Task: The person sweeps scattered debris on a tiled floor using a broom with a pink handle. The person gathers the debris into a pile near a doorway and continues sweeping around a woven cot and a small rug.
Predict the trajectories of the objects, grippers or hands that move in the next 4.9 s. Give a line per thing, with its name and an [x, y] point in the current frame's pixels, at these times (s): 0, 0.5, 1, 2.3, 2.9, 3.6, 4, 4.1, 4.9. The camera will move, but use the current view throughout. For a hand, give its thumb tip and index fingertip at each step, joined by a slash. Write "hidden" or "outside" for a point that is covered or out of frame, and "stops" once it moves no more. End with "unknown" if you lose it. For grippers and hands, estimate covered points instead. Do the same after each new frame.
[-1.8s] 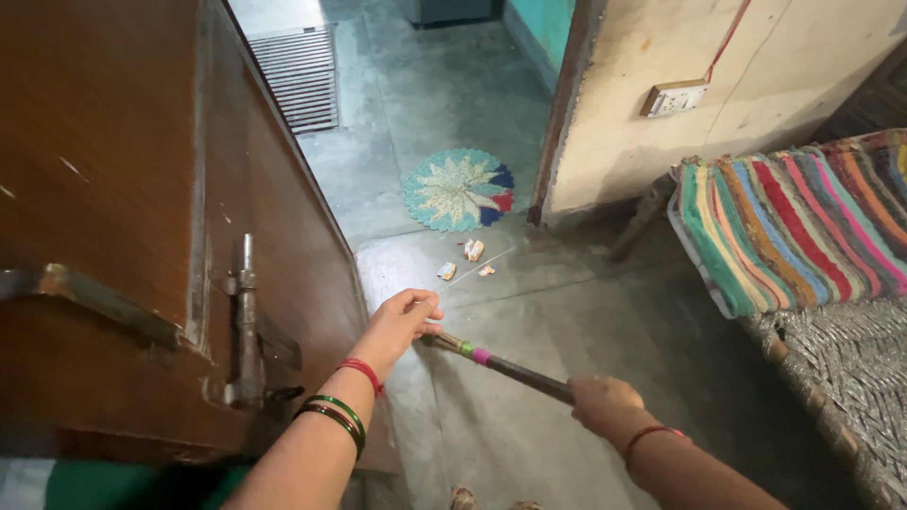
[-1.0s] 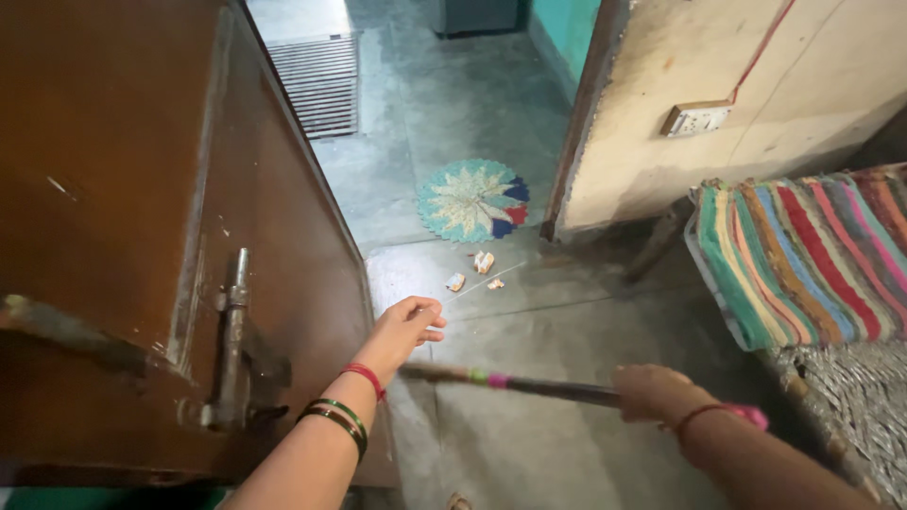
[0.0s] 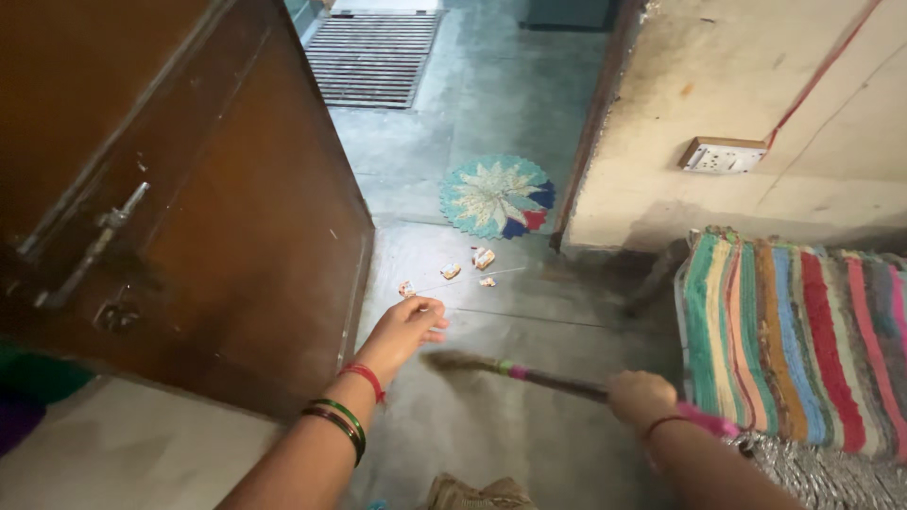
grass broom with pink handle: [560, 384] [594, 393] [592, 369] [580, 361] [634, 363] [540, 289] [540, 259] [544, 252] [530, 222]
left hand: [437, 308]/[443, 313] [463, 309]/[467, 309] [480, 313]/[484, 314] [481, 309]/[483, 311] [467, 313]/[470, 313] [416, 236]/[424, 243] [392, 206]/[400, 213] [392, 203]/[399, 211] [422, 176]/[429, 184]
right hand: [614, 398]/[618, 398] [663, 398]/[669, 392] [654, 402]/[657, 389] [647, 405]/[646, 403] [619, 391]/[619, 399] [551, 329]/[556, 324] [565, 290]/[566, 275] [570, 287]/[569, 272] [555, 248]/[551, 241]

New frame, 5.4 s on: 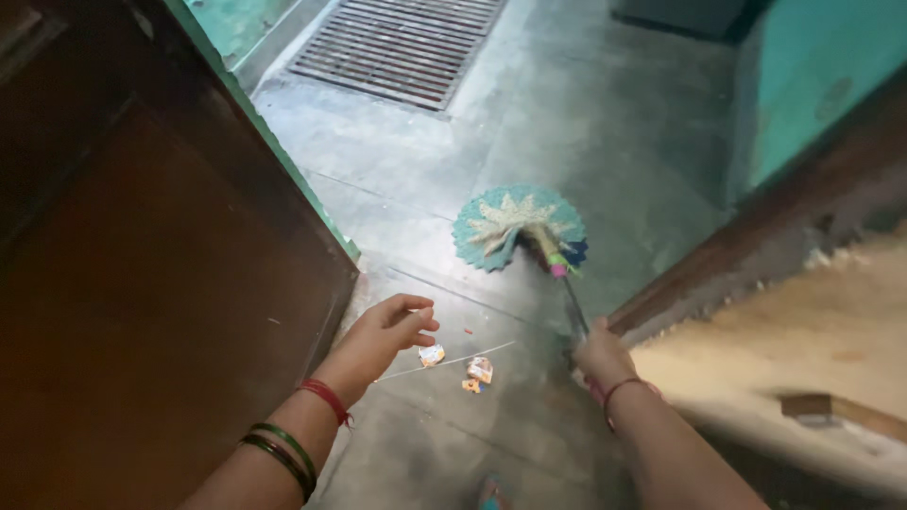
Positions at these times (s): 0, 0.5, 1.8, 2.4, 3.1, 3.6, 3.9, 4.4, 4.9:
grass broom with pink handle: [571, 302] [613, 221] [559, 226] [503, 390] outside outside outside outside outside
small round teal rug: [519, 228] [551, 178] [551, 179] [548, 189] stops
left hand: [423, 314]/[430, 310] [436, 265]/[440, 266] [434, 253]/[436, 249] [323, 430]/[348, 414] outside outside outside outside outside
right hand: [579, 353]/[597, 332] [601, 270]/[615, 259] [568, 269]/[573, 256] [582, 440]/[582, 407] outside outside outside outside outside

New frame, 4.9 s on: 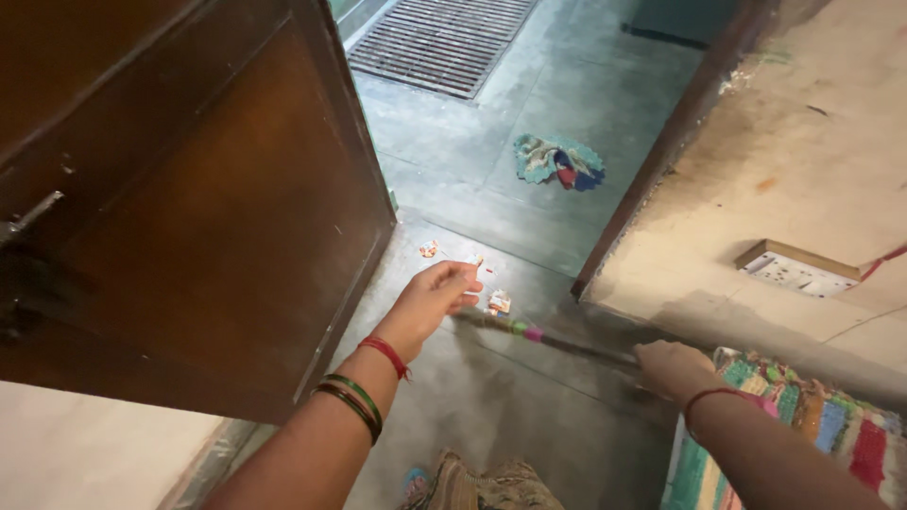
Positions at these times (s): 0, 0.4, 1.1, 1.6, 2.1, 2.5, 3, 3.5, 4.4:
grass broom with pink handle: [584, 350] [615, 378] [642, 385] [672, 359] [669, 348] [631, 386] [619, 339] [597, 359] [563, 321]
left hand: [466, 277]/[476, 276] [501, 278]/[508, 279] [537, 294]/[541, 294] [554, 298]/[559, 299] [548, 287]/[549, 293] [529, 278]/[534, 281] [504, 286]/[509, 288] [492, 286]/[499, 287] [448, 253]/[458, 259]
right hand: [640, 379]/[643, 363] [692, 389]/[687, 370] [726, 405]/[707, 379] [747, 400]/[740, 379] [728, 389]/[727, 364] [705, 401]/[696, 380] [692, 375]/[685, 353] [658, 374]/[651, 362] [623, 349]/[622, 335]

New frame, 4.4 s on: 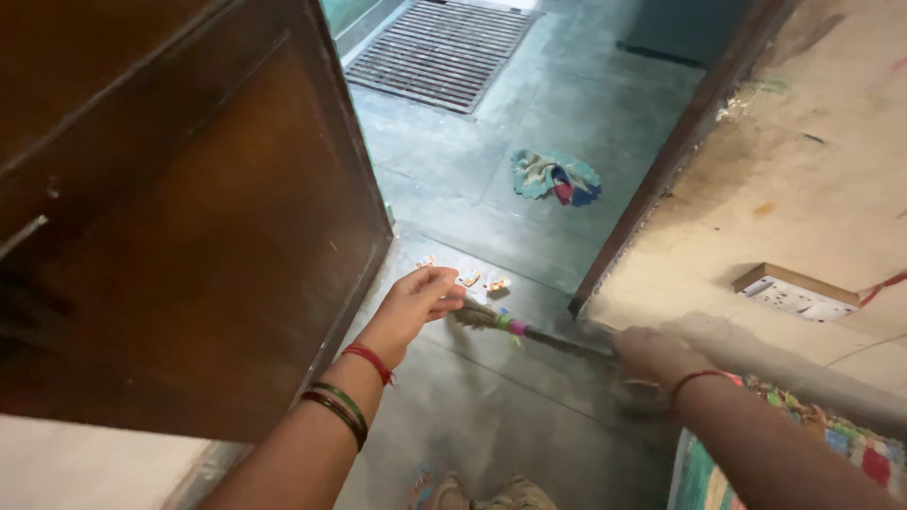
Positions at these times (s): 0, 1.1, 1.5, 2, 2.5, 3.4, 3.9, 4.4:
grass broom with pink handle: [564, 343] [475, 372] [520, 320] [428, 365] [445, 293] [496, 283] [521, 285] [554, 303]
left hand: [446, 276]/[456, 281] [379, 245]/[391, 252] [373, 241]/[387, 249] [350, 225]/[363, 230] [314, 229]/[327, 234] [389, 199]/[397, 209] [437, 192]/[443, 202] [458, 194]/[464, 206]
right hand: [625, 373]/[624, 359] [541, 379]/[537, 365] [580, 338]/[580, 333] [485, 352]/[472, 340] [488, 297]/[484, 285] [536, 294]/[538, 293] [573, 290]/[572, 288] [618, 327]/[610, 313]

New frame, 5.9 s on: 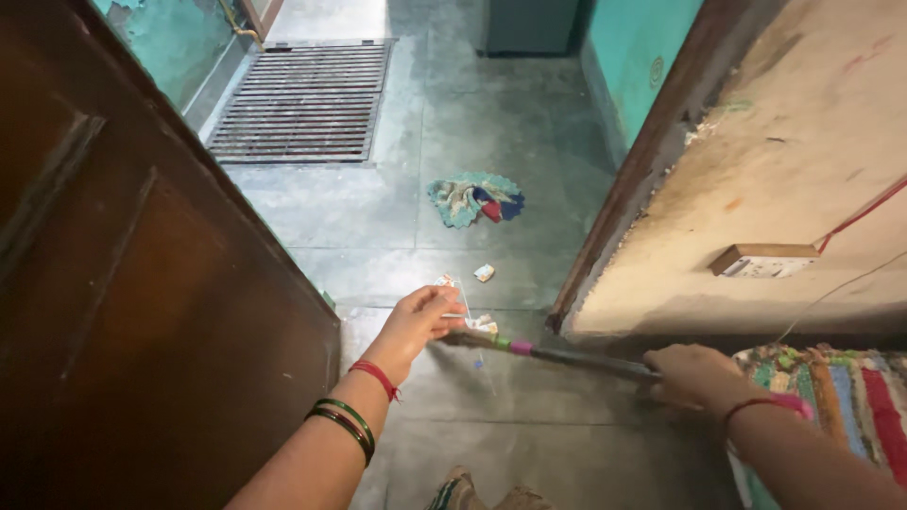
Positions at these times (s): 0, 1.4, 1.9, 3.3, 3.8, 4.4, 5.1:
grass broom with pink handle: [584, 361] [624, 347] [605, 388] [658, 410] [685, 364] [677, 388] [600, 389]
left hand: [449, 293]/[458, 298] [488, 293]/[491, 298] [474, 304]/[478, 307] [544, 306]/[547, 311] [557, 305]/[557, 310] [552, 308]/[552, 312] [522, 321]/[527, 324]
right hand: [658, 391]/[653, 373] [682, 378]/[679, 356] [663, 404]/[655, 381] [752, 417]/[734, 391] [746, 394]/[749, 375] [734, 415]/[738, 393] [665, 431]/[664, 431]

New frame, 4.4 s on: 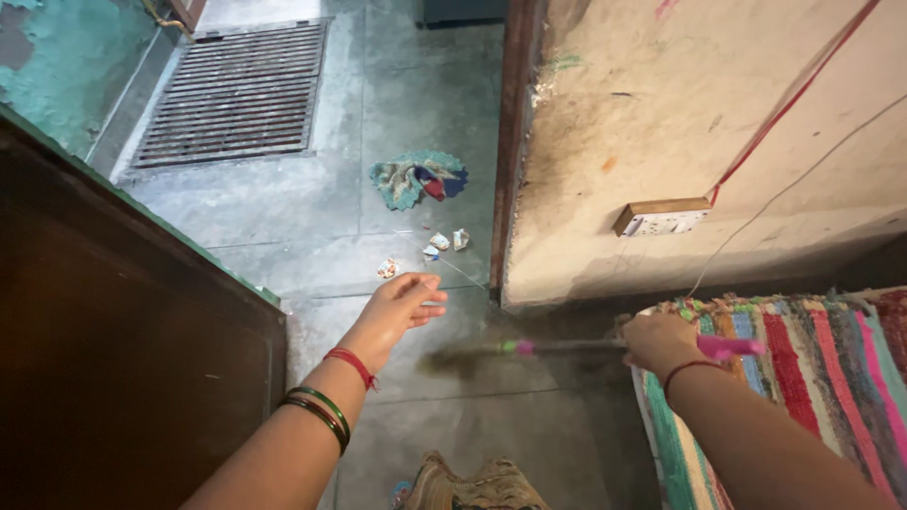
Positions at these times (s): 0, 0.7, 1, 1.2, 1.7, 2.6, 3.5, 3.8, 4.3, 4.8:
grass broom with pink handle: [581, 346] [513, 354] [451, 382] [414, 378] [481, 473] [383, 415] [418, 410] [412, 389] [421, 387] [423, 344]
left hand: [429, 281]/[438, 285] [398, 297]/[411, 298] [349, 329]/[366, 332] [306, 365]/[325, 365] [258, 399]/[280, 399] [234, 394]/[260, 393] [229, 386]/[254, 386] [253, 371]/[276, 372] [270, 364]/[291, 369] [270, 357]/[293, 361]
right hand: [630, 366]/[637, 345] [572, 388]/[573, 387] [461, 423]/[462, 432] [415, 393]/[416, 402] [442, 451]/[443, 449] [344, 425]/[346, 428] [388, 414]/[387, 416] [408, 410]/[408, 416] [409, 411]/[412, 413] [415, 352]/[416, 357]

